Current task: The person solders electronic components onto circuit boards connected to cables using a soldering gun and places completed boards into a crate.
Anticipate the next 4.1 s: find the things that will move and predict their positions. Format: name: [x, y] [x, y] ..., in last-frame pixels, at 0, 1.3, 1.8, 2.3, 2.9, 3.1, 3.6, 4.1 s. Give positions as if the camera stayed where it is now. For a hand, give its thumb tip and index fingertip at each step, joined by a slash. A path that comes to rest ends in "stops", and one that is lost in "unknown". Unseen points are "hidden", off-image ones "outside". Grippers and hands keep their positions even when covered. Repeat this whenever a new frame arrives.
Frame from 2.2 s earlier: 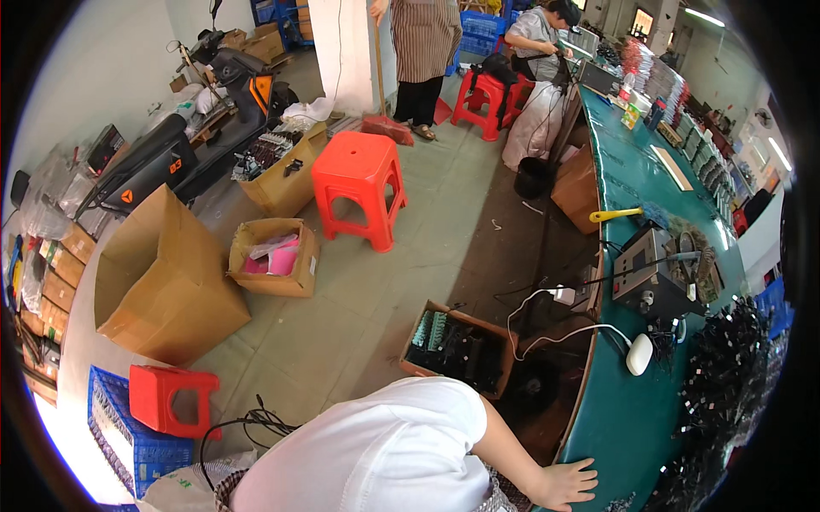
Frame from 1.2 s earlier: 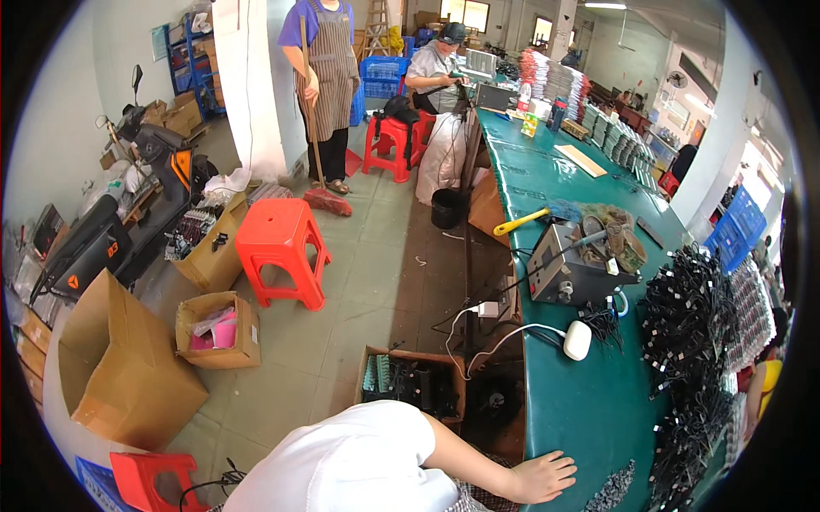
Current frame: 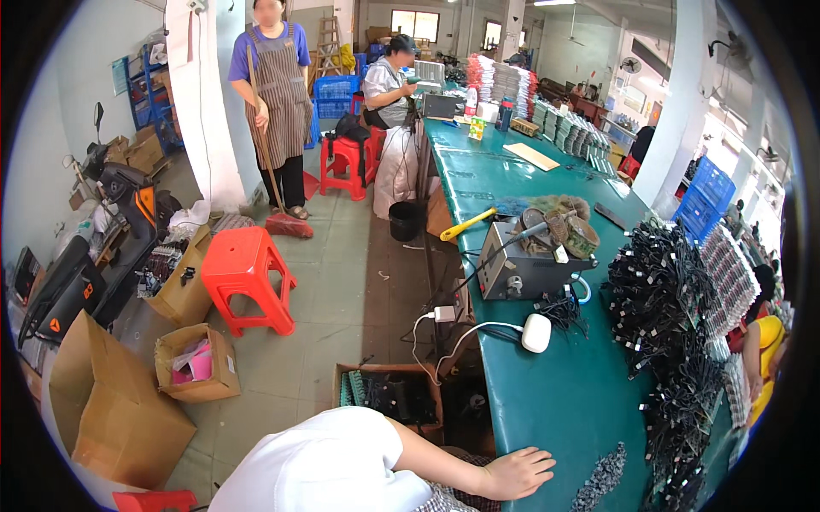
right hand: [558, 451]/[559, 431] [596, 481]/[599, 456] unknown

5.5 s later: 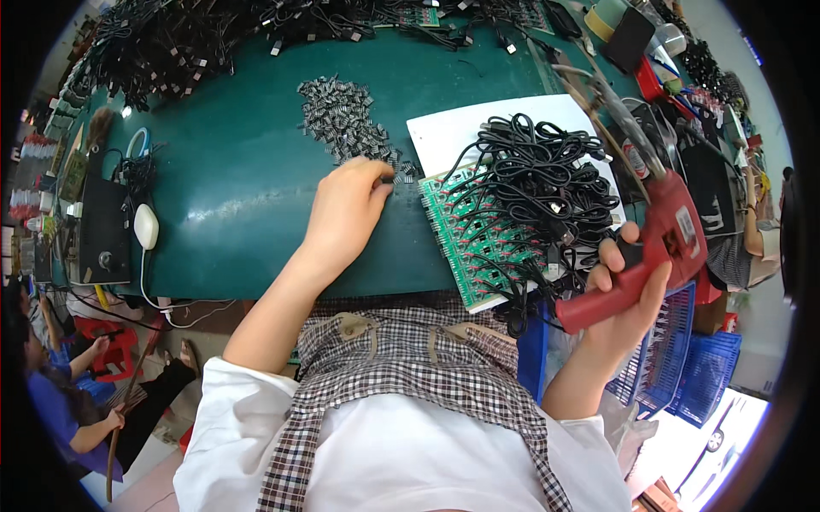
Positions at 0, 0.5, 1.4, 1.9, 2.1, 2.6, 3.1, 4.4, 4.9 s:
red soldering gun: [669, 234] [654, 296] [568, 356] [562, 355] [563, 357] [566, 367] stops
left hand: [388, 191]/[387, 178] [390, 179]/[387, 173] [442, 264]/[433, 240] stops
right hand: [669, 266]/[640, 218] [645, 329]/[629, 279] [552, 394]/[543, 348] [543, 395]/[535, 351] [536, 392]/[527, 388] [517, 395]/[527, 384] [523, 400]/[524, 389] [546, 402]/[538, 366] [544, 402]/[538, 364]

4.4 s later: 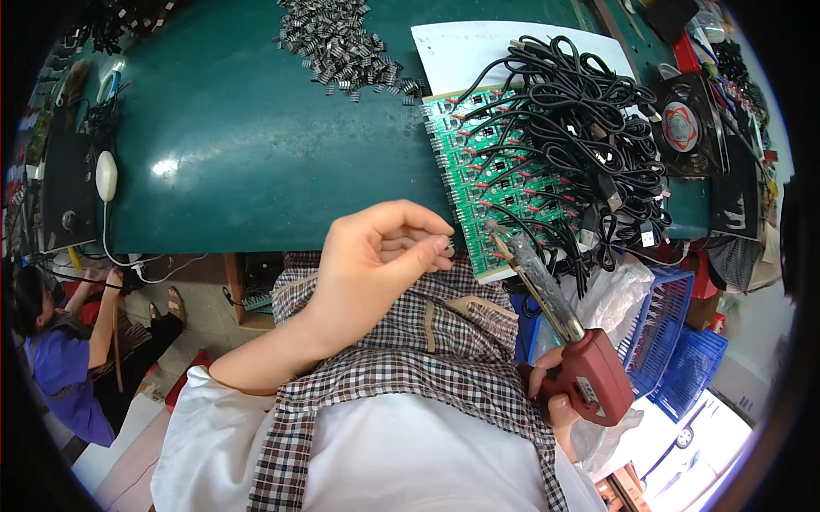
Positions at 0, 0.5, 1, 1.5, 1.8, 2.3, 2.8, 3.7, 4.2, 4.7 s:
red soldering gun: [587, 361] [584, 360] [579, 357] [571, 366] [572, 364] [578, 366] [587, 365] [590, 365] [583, 366] [575, 365]
small metal-pinned connector: [450, 250] [460, 236] [461, 236] [463, 234] [464, 234] [463, 234] hidden hidden hidden hidden
left hand: [438, 241]/[445, 228] [454, 234]/[447, 211] [456, 234]/[447, 209] [454, 236]/[449, 205] [455, 235]/[449, 205] [452, 236]/[449, 203] [354, 128]/[339, 96] [448, 264]/[455, 244] [457, 249]/[446, 224] [457, 248]/[445, 222]
right hand: [560, 404]/[550, 353] [557, 403]/[549, 350] [535, 395]/[534, 366] [524, 395]/[532, 372] [528, 399]/[530, 374] [532, 396]/[532, 376] [552, 405]/[546, 359] [560, 410]/[555, 356] [549, 407]/[547, 362] [534, 403]/[533, 376]

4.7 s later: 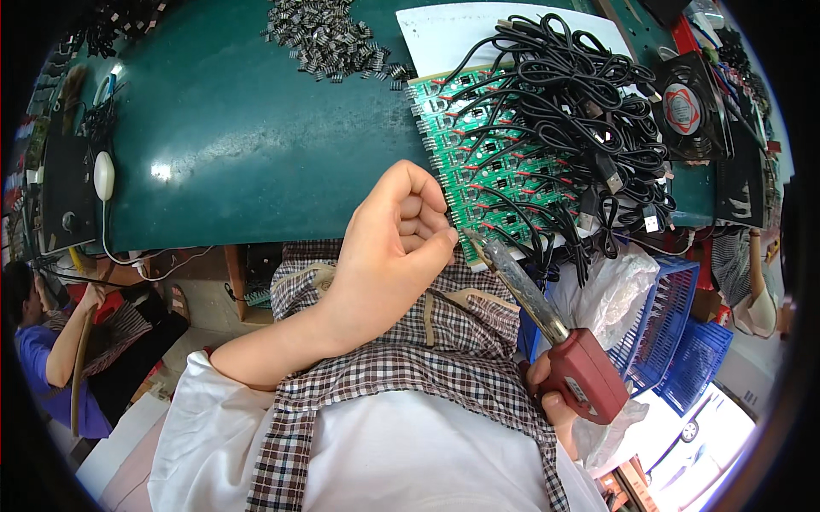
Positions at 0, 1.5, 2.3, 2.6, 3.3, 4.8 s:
red soldering gun: [578, 358] [575, 370] [589, 366] stops
left hand: [450, 236]/[437, 208] [336, 67]/[326, 48] [297, 105]/[299, 95] [328, 144]/[331, 137] [445, 266]/[442, 256] [453, 256]/[458, 239]
right hand: [535, 398]/[535, 370] [532, 395]/[536, 372] [555, 408]/[552, 355] [551, 413]/[557, 350] [559, 414]/[558, 355] [560, 412]/[559, 352]

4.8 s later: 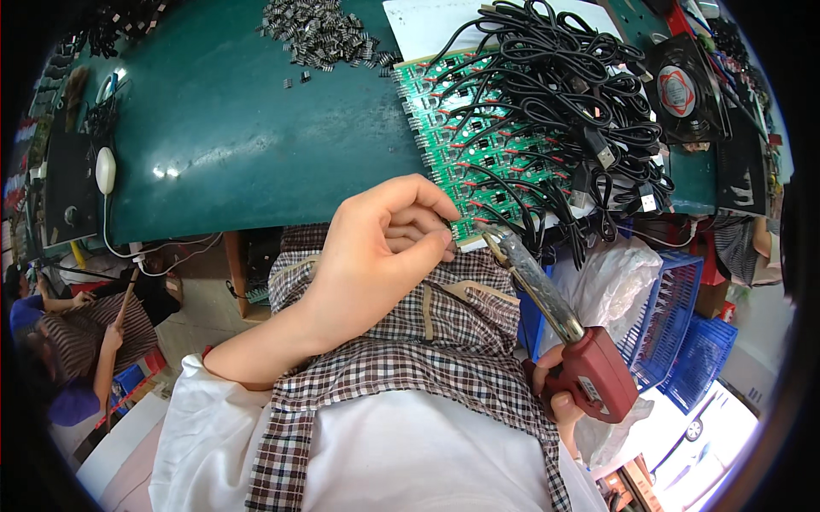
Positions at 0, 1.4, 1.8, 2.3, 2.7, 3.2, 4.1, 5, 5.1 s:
red soldering gun: [591, 358] [583, 358] [584, 361] [586, 355] [587, 361] [616, 362] [746, 213] [662, 55] [649, 41]
green circuit board with black cables: [496, 132] [496, 132] [496, 132] [496, 132] [496, 132] [496, 132] [496, 132] [483, 145] [503, 157]
left hand: [444, 237]/[449, 220] [449, 238]/[457, 210] [450, 238]/[459, 209] [453, 240]/[453, 206] [455, 241]/[453, 201] [443, 231]/[435, 179] [429, 168]/[362, 80] [465, 207]/[405, 98] [471, 214]/[417, 108]
right hand: [560, 402]/[558, 341] [542, 393]/[538, 370] [540, 397]/[542, 373] [534, 394]/[540, 360] [543, 399]/[546, 365] [575, 408]/[579, 342] [742, 261]/[720, 188] unknown

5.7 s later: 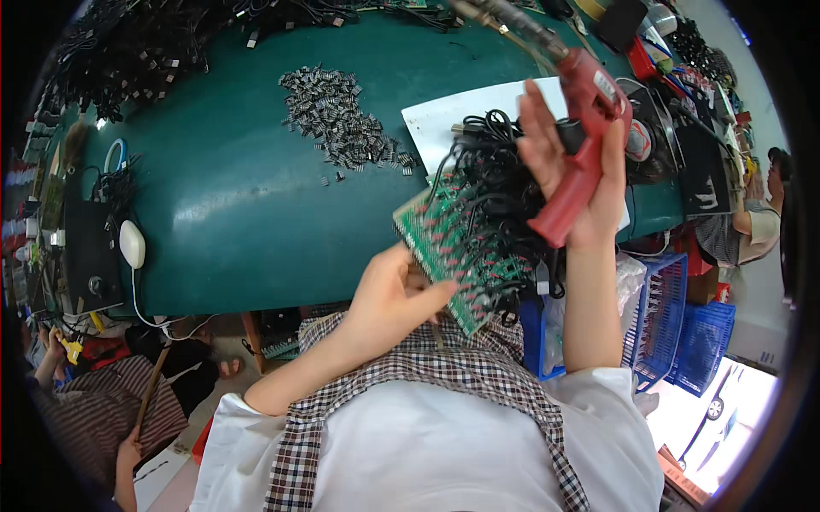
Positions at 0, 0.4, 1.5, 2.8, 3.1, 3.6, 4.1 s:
red soldering gun: [593, 105] [704, 255] [649, 178] [673, 206] [678, 213] [677, 263] [672, 227]
green circuit board with black cables: [466, 247] [375, 309] [301, 325] [303, 384] [295, 376] hidden hidden
cardboard box of circuit boards: [275, 340] [275, 340] [275, 340] [310, 372] [305, 373] hidden hidden
left hand: [456, 286]/[451, 237] [411, 280]/[455, 207] [301, 331]/[294, 330] [341, 356]/[333, 343] [318, 313]/[315, 310] [309, 318]/[305, 310] [304, 175]/[299, 163]
right hand: [632, 123]/[562, 79] [708, 278]/[709, 214] [653, 205]/[636, 147] [679, 224]/[673, 149] [688, 235]/[672, 188] [675, 287]/[676, 236] [670, 252]/[661, 205]

